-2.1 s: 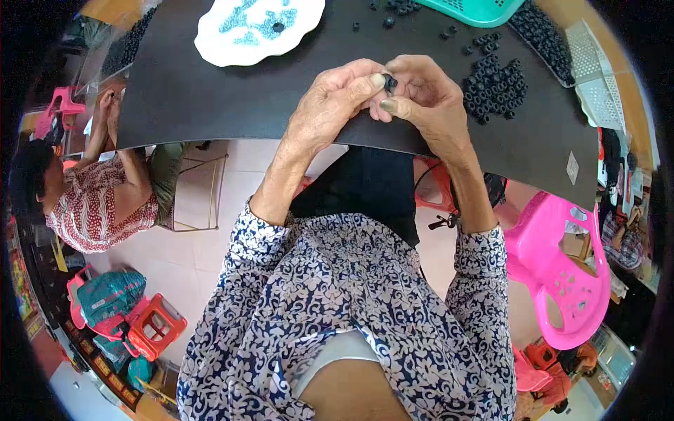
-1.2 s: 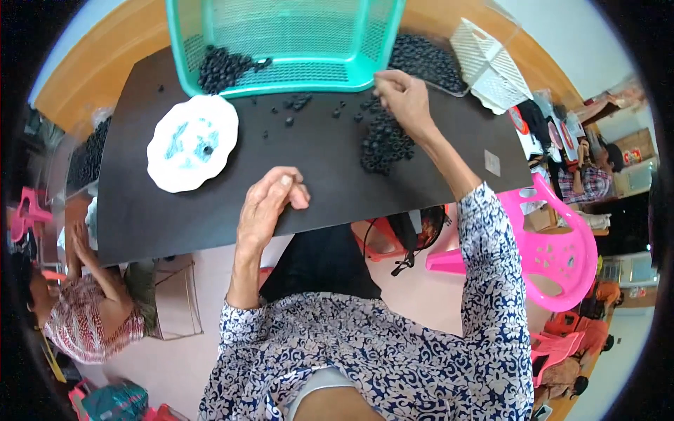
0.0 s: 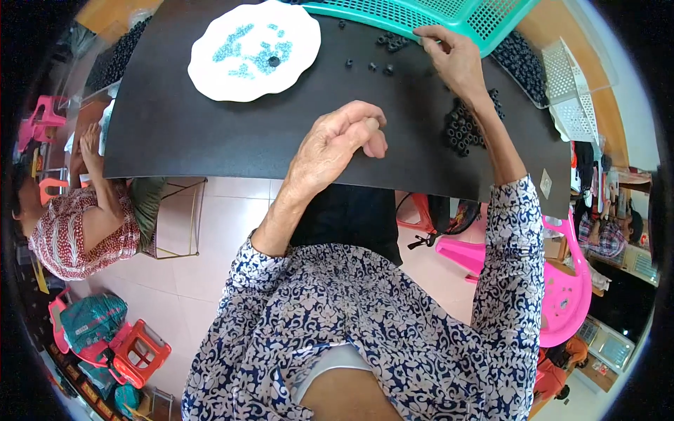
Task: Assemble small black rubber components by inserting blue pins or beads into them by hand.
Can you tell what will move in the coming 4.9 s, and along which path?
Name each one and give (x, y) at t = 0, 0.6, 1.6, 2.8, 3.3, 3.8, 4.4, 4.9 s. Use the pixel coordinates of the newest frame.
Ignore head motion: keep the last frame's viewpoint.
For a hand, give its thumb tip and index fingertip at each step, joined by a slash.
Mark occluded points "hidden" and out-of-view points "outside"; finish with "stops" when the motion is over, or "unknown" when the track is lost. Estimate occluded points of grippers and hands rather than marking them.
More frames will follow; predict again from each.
black rubber component: hidden (395, 49) (375, 109) (381, 132) (381, 135) (373, 140) (369, 152) (370, 164)
left hand: (372, 125)/(384, 128) (373, 120)/(384, 125) (361, 105)/(379, 100) (376, 138)/(378, 132) (379, 143)/(378, 135) (373, 148)/(368, 140) (372, 161)/(368, 150) (372, 174)/(368, 163)
right hand: (425, 39)/(420, 31) (393, 58)/(383, 41) (379, 120)/(377, 96) (286, 18)/(279, 15) (262, 34)/(257, 30) (256, 19)/(254, 15) (251, 26)/(242, 20) (236, 41)/(224, 36)

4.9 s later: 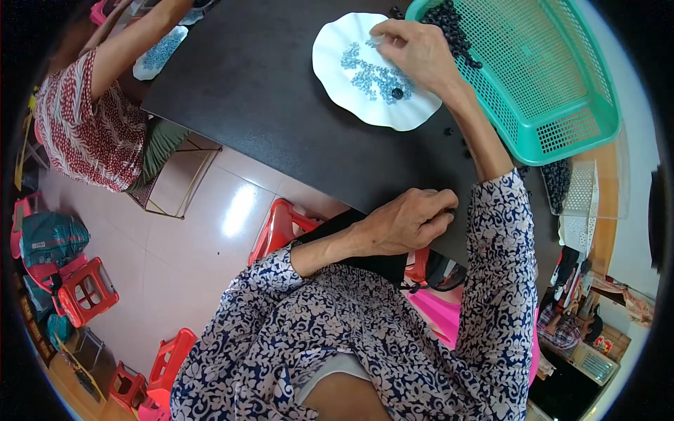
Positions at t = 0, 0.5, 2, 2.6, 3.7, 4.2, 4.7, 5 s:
black rubber component: (450, 210) (451, 211) (458, 175) stops
small black rubber insert: (476, 136) (476, 136) (476, 136) (476, 136) (476, 136) (474, 131) (477, 178) (473, 186)
small translucent blue pin: hidden (382, 66) (460, 177) (459, 177) hidden hidden hidden hidden
left hand: (449, 219)/(448, 209) (450, 219)/(448, 209) (460, 176)/(460, 176) (461, 175)/(461, 179) (459, 179)/(458, 181) (459, 174)/(458, 178) (458, 169)/(458, 169) (456, 173)/(456, 176)
right hand: (382, 47)/(374, 35) (391, 69)/(388, 58) (462, 186)/(465, 173) (462, 181)/(461, 171) (482, 129)/(482, 120) (470, 132)/(472, 124) (471, 181)/(471, 169) (466, 190)/(470, 177)

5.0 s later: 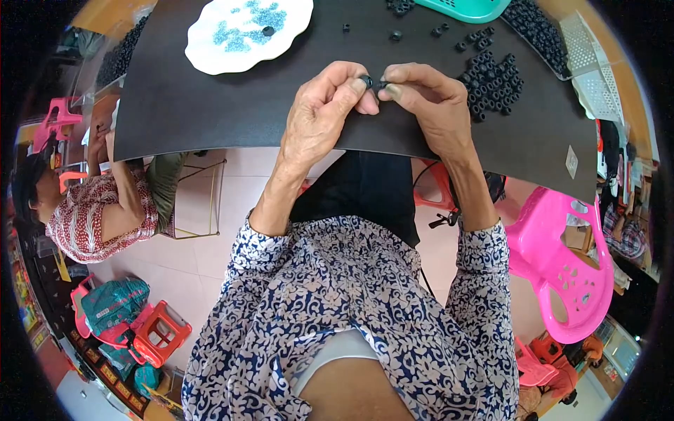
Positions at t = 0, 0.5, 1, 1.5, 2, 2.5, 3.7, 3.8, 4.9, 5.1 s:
black rubber component: (366, 81) (367, 84) (371, 88) (370, 87) (371, 86) (376, 92) (381, 104) (381, 105) (382, 94) (382, 90)
left hand: (358, 81)/(370, 83) (365, 85)/(374, 83) (366, 90)/(372, 91) (365, 87)/(375, 87) (365, 89)/(375, 86) (370, 91)/(381, 89) (374, 104)/(380, 102) (375, 105)/(381, 103) (375, 94)/(386, 96) (378, 92)/(389, 97)
right hand: (393, 92)/(389, 74) (392, 96)/(389, 80) (389, 98)/(385, 82) (387, 102)/(388, 86) (388, 101)/(387, 86) (386, 106)/(385, 85) (388, 116)/(385, 91) (388, 116)/(386, 92) (392, 92)/(382, 79) (388, 97)/(382, 81)

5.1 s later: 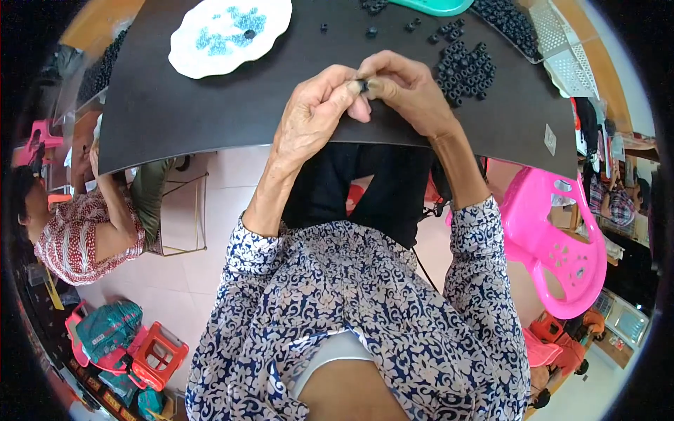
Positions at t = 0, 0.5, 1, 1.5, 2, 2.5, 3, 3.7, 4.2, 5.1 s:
black rubber component: hidden hidden hidden hidden hidden (381, 5) (344, 57) (347, 58) (346, 64) (356, 59)
left hand: (358, 86)/(369, 91) (341, 75)/(355, 86) (350, 78)/(358, 79) (352, 89)/(359, 91) (353, 99)/(359, 91) (353, 93)/(359, 92) (322, 58)/(345, 58) (338, 62)/(347, 54) (337, 61)/(350, 60) (329, 56)/(350, 58)
right hand: (367, 91)/(361, 77) (364, 89)/(361, 72) (521, 10)/(525, 5) (402, 2)/outside (409, 2)/outside (390, 12)/(385, 2) (353, 71)/(343, 53) (363, 70)/(355, 51) (358, 74)/(356, 62) (371, 70)/(366, 57)

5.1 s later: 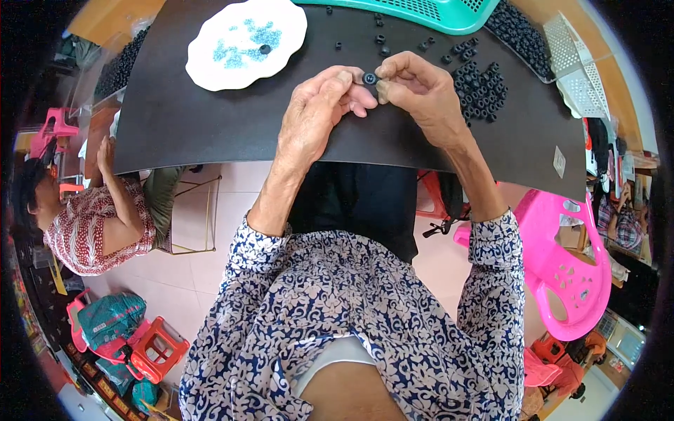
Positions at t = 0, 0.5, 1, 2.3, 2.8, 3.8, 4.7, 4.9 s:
black rubber component: (370, 79) (359, 87) (509, 68) (509, 76) stops
left hand: (344, 74)/(364, 76) (353, 89)/(361, 90) (353, 91)/(363, 96) (368, 108)/(375, 107) (373, 105)/(380, 108) (388, 116)/(386, 114) (372, 112)/(378, 109) (368, 109)/(374, 110)
right hand: (384, 89)/(380, 76) (373, 97)/(373, 88) (513, 71)/(514, 67) (420, 18)/(410, 8) (414, 64)/(407, 46) (263, 21)/(258, 16) (441, 26)/(435, 20) (436, 29)/(429, 22)

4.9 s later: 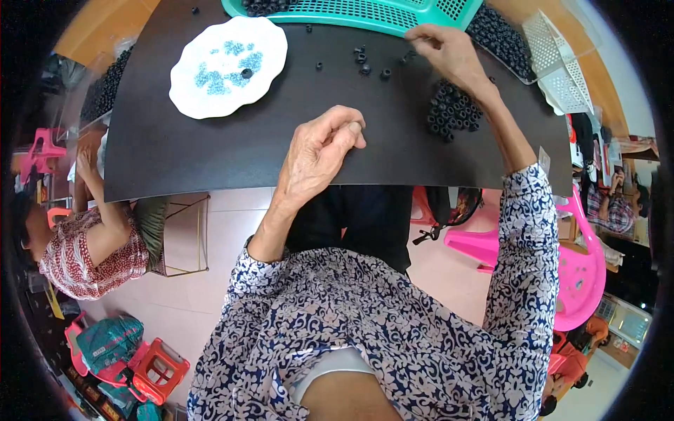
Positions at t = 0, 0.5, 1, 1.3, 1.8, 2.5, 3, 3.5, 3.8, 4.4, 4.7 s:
black rubber component: (364, 69) (364, 69) (354, 57) (340, 87) (341, 96) (337, 96) (337, 98) (344, 102) (358, 118) (354, 121) (325, 104)
small translucent blue pin: hidden hidden hidden hidden hidden hidden hidden hidden hidden (242, 44) (327, 79)
left hand: (354, 127)/(360, 127) (354, 127)/(359, 128) (352, 119)/(359, 120) (320, 90)/(339, 90) (325, 95)/(346, 98) (315, 93)/(337, 95) (318, 97)/(336, 96) (333, 108)/(346, 104) (355, 128)/(354, 124) (347, 130)/(349, 126) (316, 107)/(329, 103)
right hand: (417, 40)/(410, 33) (375, 47)/(370, 41) (360, 64)/(355, 49) (349, 97)/(342, 79) (345, 109)/(338, 90) (342, 105)/(332, 83) (343, 108)/(335, 87) (342, 80)/(332, 75) (259, 41)/(250, 37) (247, 47)/(243, 40) (330, 86)/(329, 73)

